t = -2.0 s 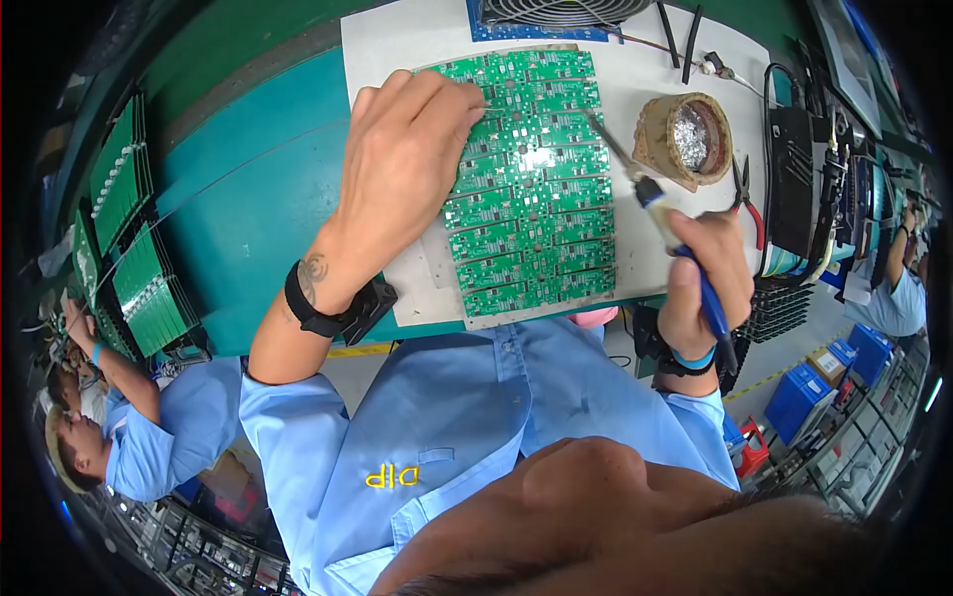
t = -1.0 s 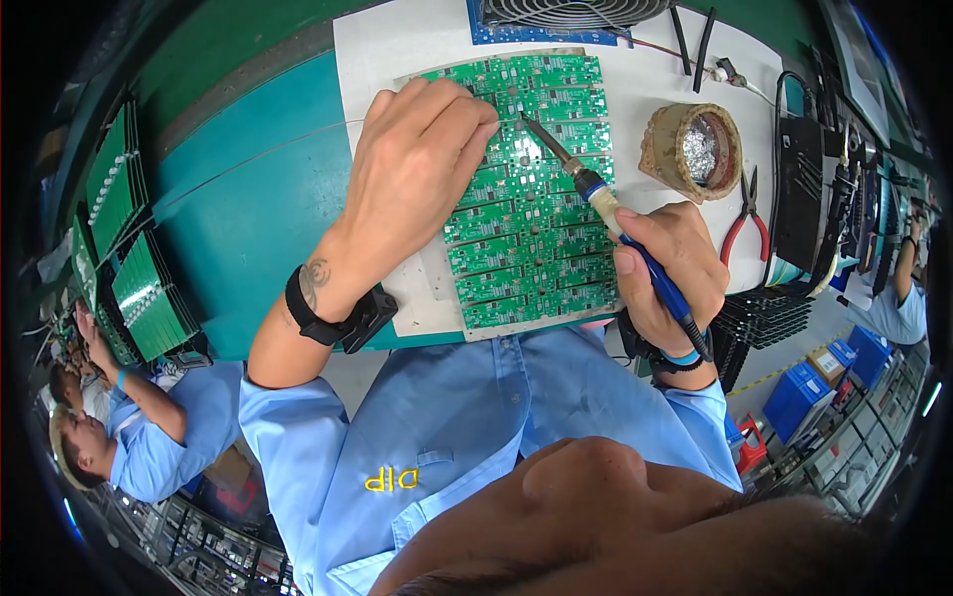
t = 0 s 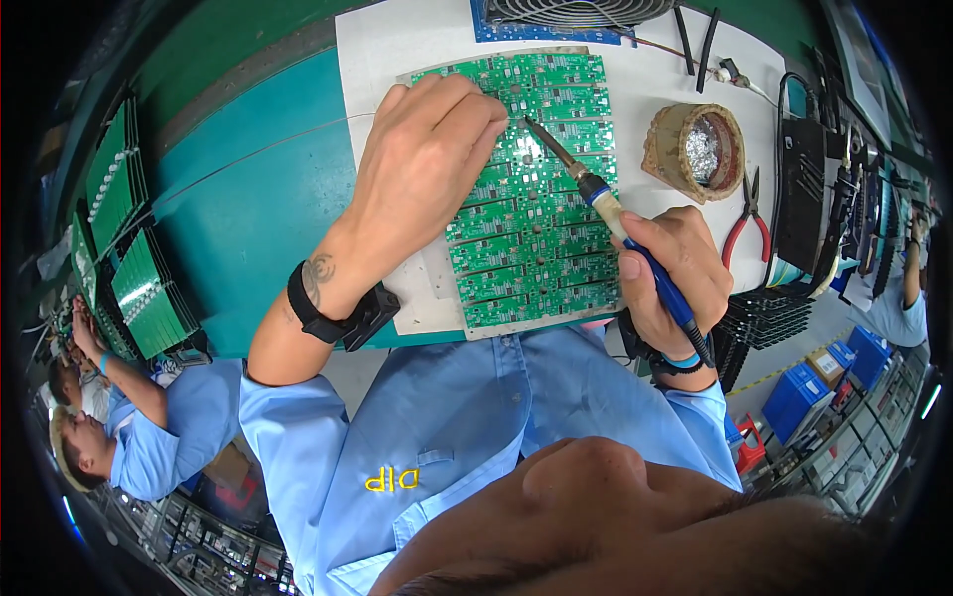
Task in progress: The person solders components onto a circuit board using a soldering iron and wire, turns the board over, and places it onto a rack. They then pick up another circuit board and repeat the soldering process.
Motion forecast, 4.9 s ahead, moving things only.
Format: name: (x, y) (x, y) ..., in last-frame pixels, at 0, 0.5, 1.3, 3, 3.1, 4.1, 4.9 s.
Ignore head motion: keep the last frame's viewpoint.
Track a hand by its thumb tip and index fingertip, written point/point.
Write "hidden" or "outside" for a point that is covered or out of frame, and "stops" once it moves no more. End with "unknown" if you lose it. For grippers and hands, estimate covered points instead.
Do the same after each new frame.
blue-handled soldering iron: (622, 225) (675, 250) (629, 228) (622, 228) (623, 230) (642, 228) (618, 207)
right hand: (620, 252)/(628, 217) (684, 280)/(690, 244) (634, 251)/(638, 216) (619, 252)/(626, 216) (622, 255)/(630, 219) (642, 251)/(649, 217) (614, 235)/(620, 189)

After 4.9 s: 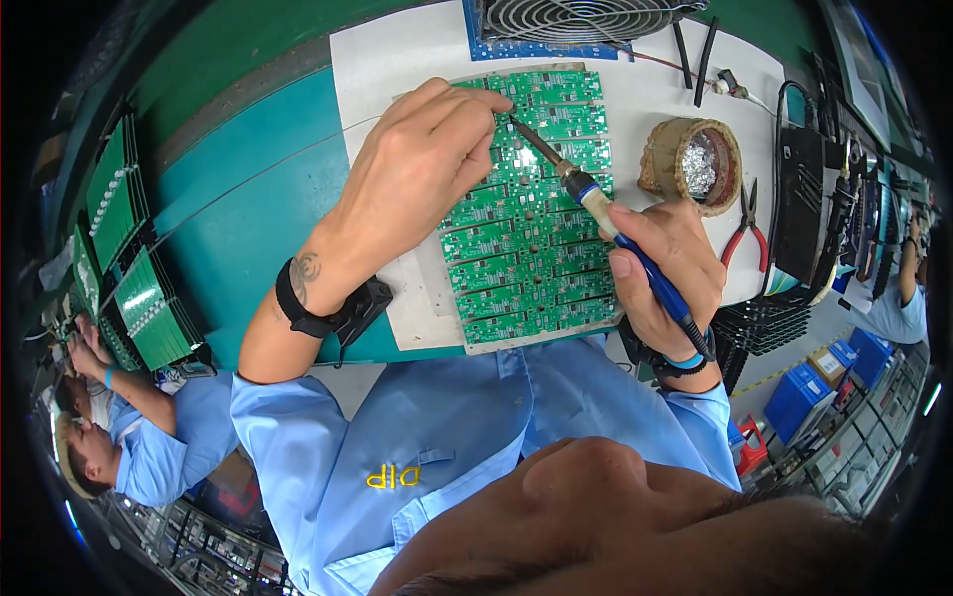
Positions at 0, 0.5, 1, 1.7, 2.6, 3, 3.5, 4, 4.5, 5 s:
blue-handled soldering iron: (614, 226) (610, 228) (607, 225) (611, 228) (716, 279) (711, 277) (653, 282) (652, 284) (644, 297) (645, 318)
thin solder wire: (298, 150) (298, 147) (298, 136) (298, 136) (264, 129) hidden hidden hidden hidden hidden
green circuit board panel: (527, 206) (527, 206) (527, 206) (527, 206) (527, 206) (527, 206) (527, 206) (522, 209) (520, 211) (519, 232)
left hand: (481, 143)/(468, 139) (483, 140)/(479, 131) (482, 136)/(484, 127) (482, 141)/(492, 125) (459, 100)/(464, 93) (439, 86)/(430, 80) (386, 76)/(378, 70) (391, 70)/(382, 64) (391, 75)/(382, 70) (408, 94)/(394, 91)
right hand: (609, 253)/(615, 210) (605, 256)/(611, 210) (603, 254)/(609, 208) (613, 255)/(614, 211) (696, 311)/(702, 267) (703, 329)/(718, 277) (598, 317)/(645, 287) (601, 310)/(637, 292) (596, 310)/(628, 306) (596, 341)/(634, 332)

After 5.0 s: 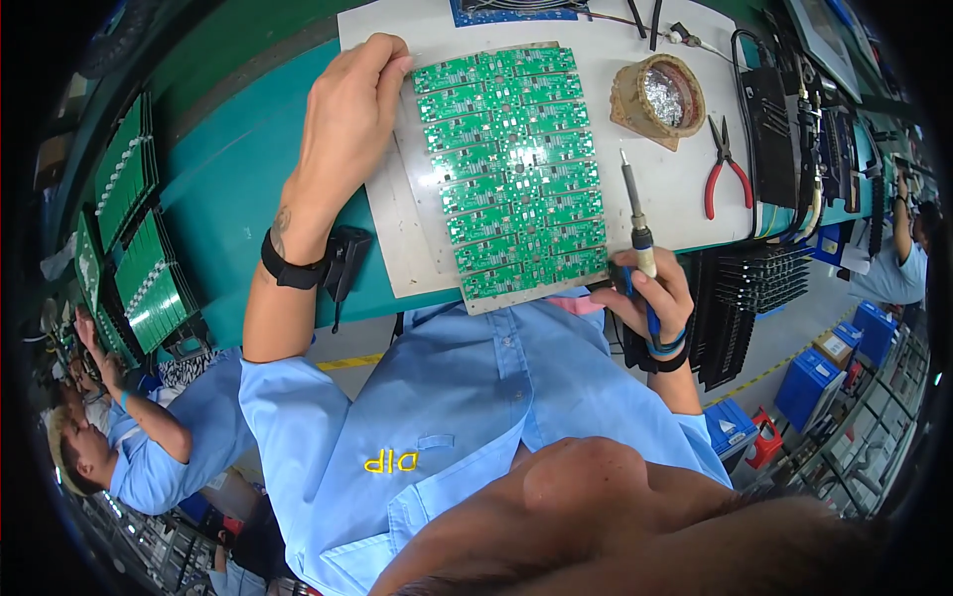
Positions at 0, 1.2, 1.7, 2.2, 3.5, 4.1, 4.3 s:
blue-handled soldering iron: (646, 261) (606, 161) (606, 159) (636, 149) (596, 149) stops
left hand: (410, 60)/(399, 60) (470, 110)/(472, 104) unknown
right hand: (601, 296)/(638, 270) (607, 173)/(607, 143) (607, 171)/(608, 140) (642, 162)/(640, 138) (608, 175)/(597, 137) stops

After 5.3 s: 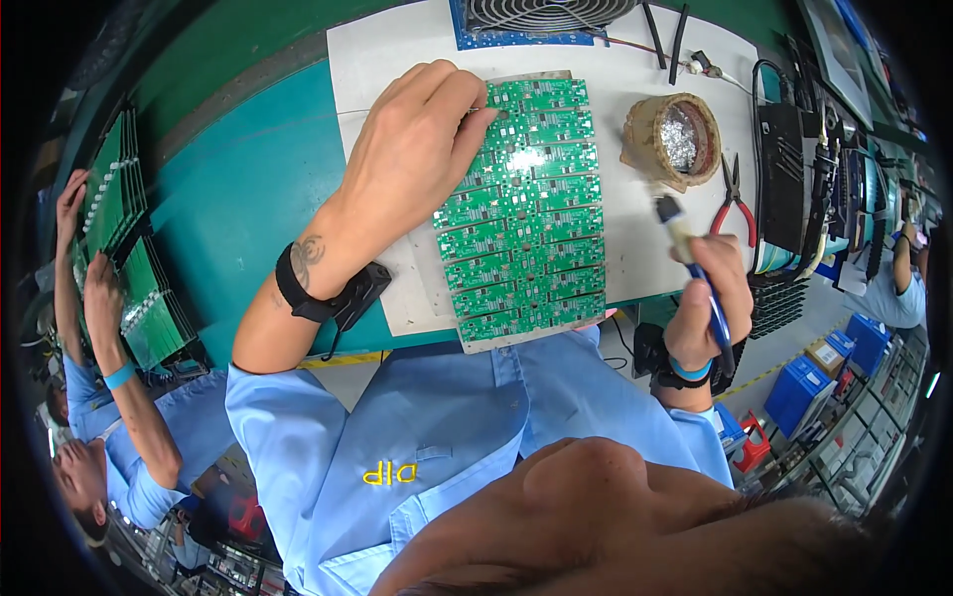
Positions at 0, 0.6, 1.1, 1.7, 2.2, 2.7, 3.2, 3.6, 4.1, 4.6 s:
blue-handled soldering iron: (683, 246) (606, 203) (602, 204) (601, 204) (707, 249) (700, 236) (693, 206) (636, 181) (618, 180) (612, 181)
thin solder wire: (298, 122) (293, 131) (292, 132) (267, 141) (248, 148) (299, 40) (275, 144) (298, 112) (309, 116) (308, 118)
right hand: (696, 274)/(699, 234) (609, 228)/(611, 187) (607, 232)/(605, 189) (608, 233)/(606, 193) (695, 280)/(696, 239) (705, 272)/(709, 229) (707, 232)/(698, 188) (651, 208)/(645, 172) (624, 204)/(622, 168) (618, 209)/(613, 169)

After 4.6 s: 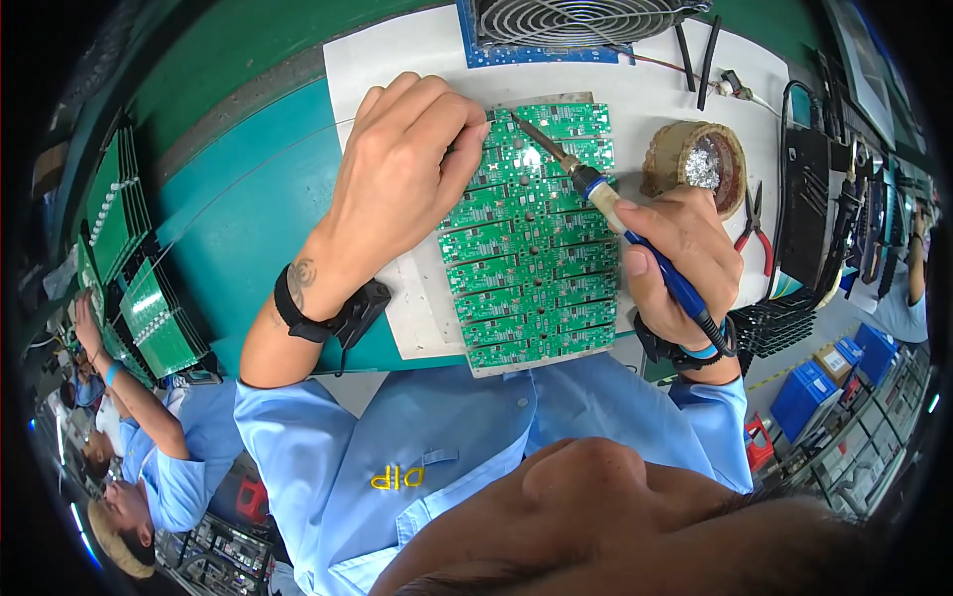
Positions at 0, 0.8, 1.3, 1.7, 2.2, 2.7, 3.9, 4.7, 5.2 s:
blue-handled soldering iron: (621, 218) (606, 224) (605, 223) (606, 228) (611, 228) (618, 223) (644, 234) (626, 222) (630, 223)
thin solder wire: (298, 140) (292, 127) (291, 129) (292, 129) (290, 130) (288, 132) (286, 156) stops
left hand: (471, 132)/(470, 132) (479, 132)/(476, 130) (485, 127)/(482, 124) (488, 129)/(485, 126) (489, 129)/(487, 126) (488, 132)/(486, 129) (477, 123)/(479, 116) stops
right hand: (625, 245)/(623, 207) (609, 257)/(610, 214) (607, 258)/(608, 213) (608, 260)/(608, 218) (614, 258)/(614, 214) (625, 256)/(623, 208) (659, 262)/(657, 216) (634, 248)/(632, 206) (639, 250)/(636, 206)

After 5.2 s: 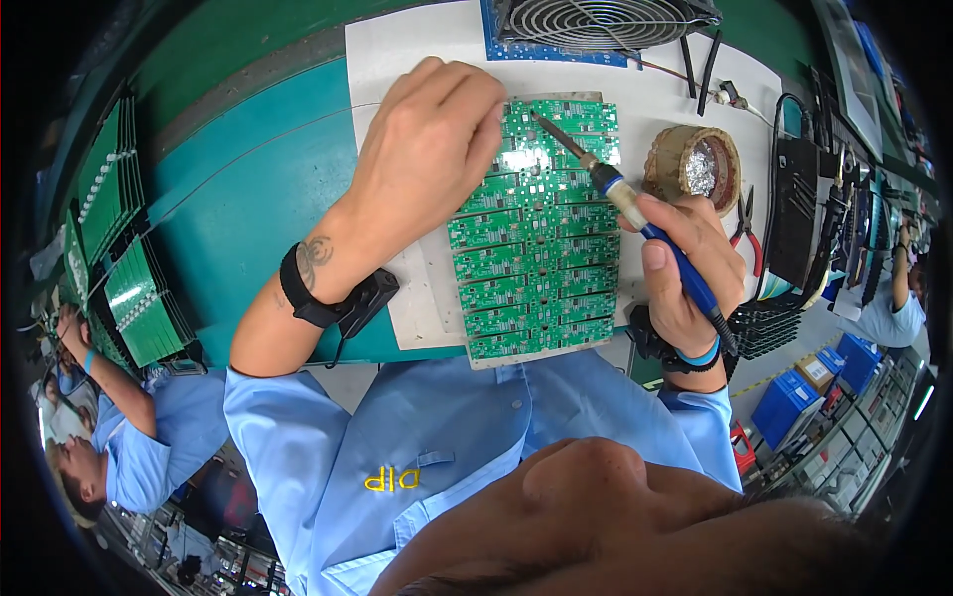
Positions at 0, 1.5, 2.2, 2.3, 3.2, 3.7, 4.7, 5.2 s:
blue-handled soldering iron: (636, 215) (696, 272) (795, 358) (785, 359) (730, 306) (732, 299) (812, 360) (789, 275)
thin solder wire: (298, 128) (161, 189) (83, 236) (95, 234) (190, 159) (207, 151) (146, 239) (178, 193)
green circuit board panel: (535, 226) (543, 242) (551, 323) (544, 324) (526, 292) (532, 290) (541, 368) (542, 292)
left hand: (491, 116)/(497, 105) (492, 129)/(479, 102) (407, 275)/(388, 250) (403, 280)/(381, 278) (410, 298)/(405, 326) (403, 310)/(416, 345) (412, 360)/(393, 340) (421, 298)/(416, 246)
right hand: (644, 240)/(641, 199) (617, 298)/(668, 281) (690, 319)/(759, 371) (688, 317)/(749, 366) (651, 293)/(692, 317) (651, 293)/(692, 312) (700, 333)/(777, 382) (689, 274)/(764, 278)

